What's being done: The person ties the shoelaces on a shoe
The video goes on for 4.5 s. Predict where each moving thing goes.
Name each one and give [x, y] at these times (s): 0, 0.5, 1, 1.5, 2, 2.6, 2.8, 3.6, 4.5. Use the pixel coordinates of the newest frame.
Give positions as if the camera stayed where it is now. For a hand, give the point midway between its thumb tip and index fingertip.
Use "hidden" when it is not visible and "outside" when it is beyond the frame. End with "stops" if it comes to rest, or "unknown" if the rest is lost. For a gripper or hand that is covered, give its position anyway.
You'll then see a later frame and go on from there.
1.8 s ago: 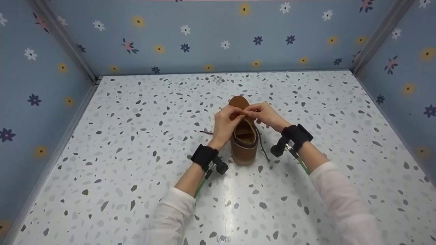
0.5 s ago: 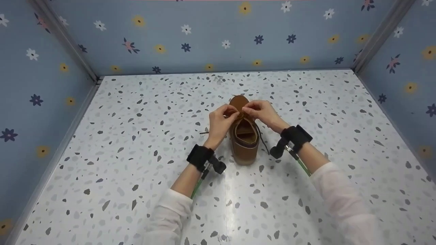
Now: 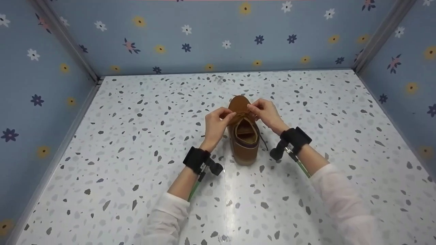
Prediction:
right hand: [245, 104] [249, 102] [252, 101] [253, 101] [256, 101] stops

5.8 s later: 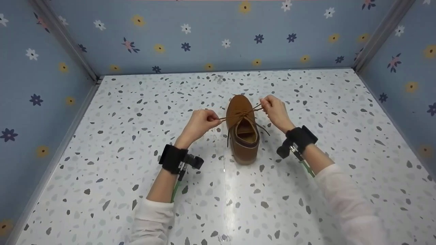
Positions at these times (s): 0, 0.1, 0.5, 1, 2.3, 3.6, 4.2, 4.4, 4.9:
left hand: [215, 119] [215, 119] [214, 121] [213, 123] [219, 119] [213, 116] [210, 111] [212, 116] [209, 120]

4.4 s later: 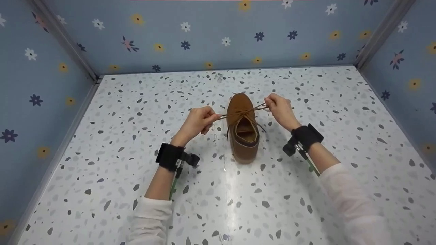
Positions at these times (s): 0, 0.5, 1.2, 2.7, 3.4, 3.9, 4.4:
left hand: [212, 116] [209, 120] [209, 122] [204, 124] [204, 123] [210, 115] unknown

